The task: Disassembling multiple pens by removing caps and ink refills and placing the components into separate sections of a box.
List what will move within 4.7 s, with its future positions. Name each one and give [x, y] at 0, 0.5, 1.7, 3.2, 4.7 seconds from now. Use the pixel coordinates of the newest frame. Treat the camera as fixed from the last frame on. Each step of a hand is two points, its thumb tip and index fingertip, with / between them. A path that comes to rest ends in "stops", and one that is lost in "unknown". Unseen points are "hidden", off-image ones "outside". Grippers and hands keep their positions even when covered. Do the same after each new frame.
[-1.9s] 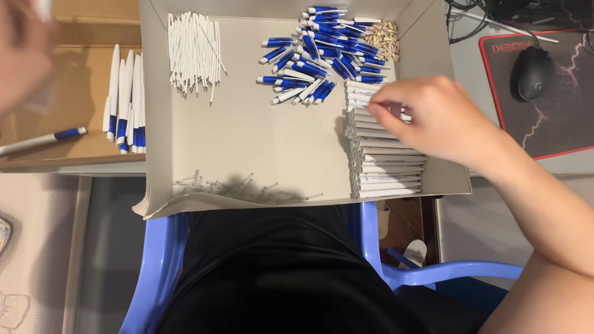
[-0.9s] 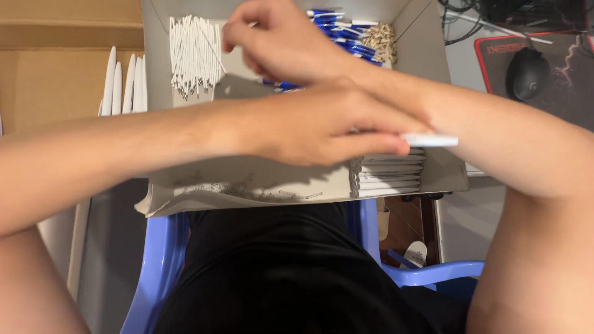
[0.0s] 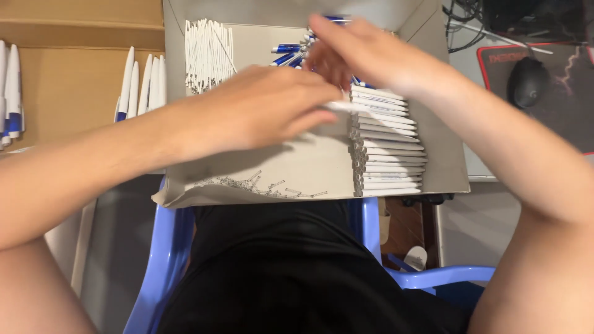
white pen barrel: [345, 107] [326, 103] [321, 105] [330, 112] [334, 119]
blue pen cap with white clip: hidden hidden [279, 106] [284, 116] [290, 125]
left hand: [334, 120]/[336, 117] [304, 114]/[309, 115] [279, 111]/[272, 108] [284, 123]/[283, 118] [287, 130]/[270, 127]
right hand: [311, 17]/[310, 81] [329, 112]/[310, 100] [334, 105]/[342, 122] [331, 120]/[330, 110] [330, 127]/[329, 117]

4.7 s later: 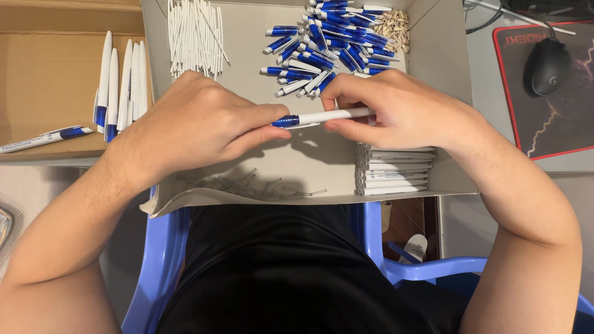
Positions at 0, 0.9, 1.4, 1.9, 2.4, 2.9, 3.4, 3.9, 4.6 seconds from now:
white pen barrel: [336, 115] [338, 116] [339, 116] [320, 122] [340, 119] [321, 119] [339, 115] stops
left hand: [282, 129]/[264, 125] [281, 128]/[258, 128] [280, 129]/[257, 131] [282, 138]/[262, 133] [280, 134]/[253, 135] stops
right hand: [331, 124]/[330, 112] [330, 131]/[326, 111] [330, 126]/[327, 114] [329, 120]/[324, 126] [331, 129]/[328, 116] [329, 118]/[324, 122] [329, 128]/[321, 114] [329, 124]/[325, 117] [329, 126]/[326, 117]

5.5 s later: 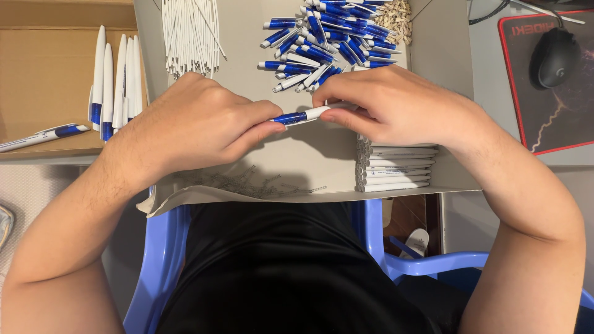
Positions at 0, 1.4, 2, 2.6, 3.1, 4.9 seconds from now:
white pen barrel: [325, 110] [354, 83] [377, 93] [361, 109] [359, 111] hidden
blue pen cap with white clip: [291, 118] [287, 102] [294, 88] [318, 95] [331, 80] hidden
left hand: [277, 125]/[256, 128] [271, 104]/[278, 87] [283, 91]/[299, 70] [318, 89]/[327, 75] [325, 65]/[334, 71] unknown
right hand: [326, 117]/[321, 111] [352, 93]/[347, 84] [351, 80]/[319, 106] [338, 73]/[317, 110] [340, 70]/[314, 108] unknown

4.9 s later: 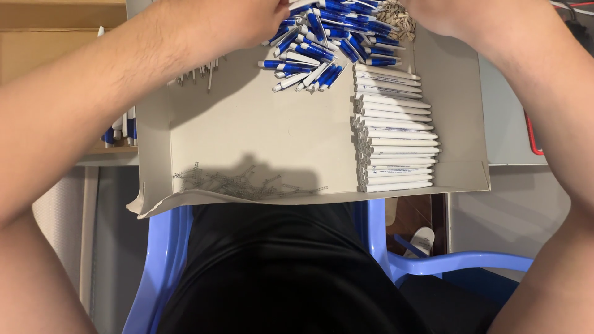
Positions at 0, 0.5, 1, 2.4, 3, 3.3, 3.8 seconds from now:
white pen barrel: hidden hidden [393, 29] [362, 107] [365, 101] [383, 118] hidden
white ink refill with spring: hidden hidden hidden [307, 113] [286, 109] [278, 110] [271, 112]

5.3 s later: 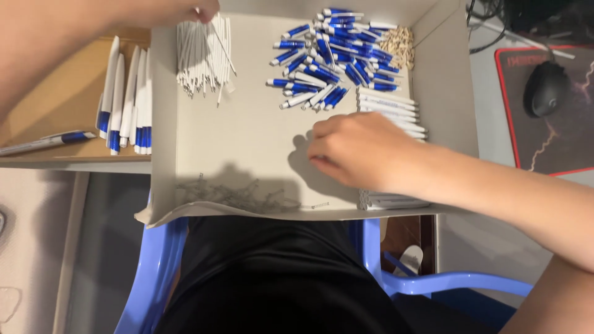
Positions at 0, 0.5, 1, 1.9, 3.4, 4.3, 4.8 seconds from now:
white pen with blue cap: [109, 86] [109, 86] [109, 86] [112, 88] [328, 107] [326, 113] [333, 116]
right hand: [319, 161]/[317, 163] [295, 160]/[309, 164] [291, 178]/[299, 189] [310, 162]/[306, 170] [349, 110]/[338, 121] [346, 119]/[348, 132] [343, 116]/[347, 130]

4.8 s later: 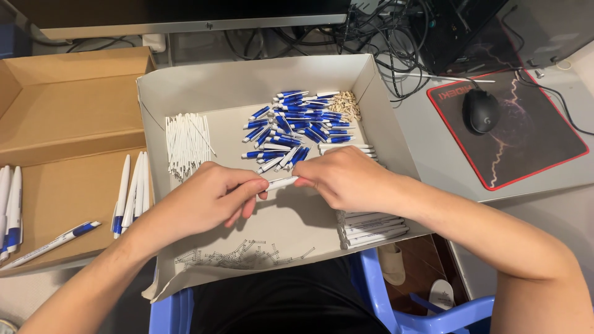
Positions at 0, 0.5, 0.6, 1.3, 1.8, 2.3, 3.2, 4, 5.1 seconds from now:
left hand: [261, 183]/[264, 208] [244, 194]/[248, 187] [242, 194]/[250, 184] [243, 196]/[253, 186] stops
right hand: [298, 178]/[306, 187] [298, 177]/[306, 189] [297, 179]/[305, 190] [296, 183]/[294, 184] [296, 183]/[297, 185] [296, 186]/[298, 184] [297, 181]/[299, 187] [298, 187]/[295, 183] [297, 182]/[292, 187]

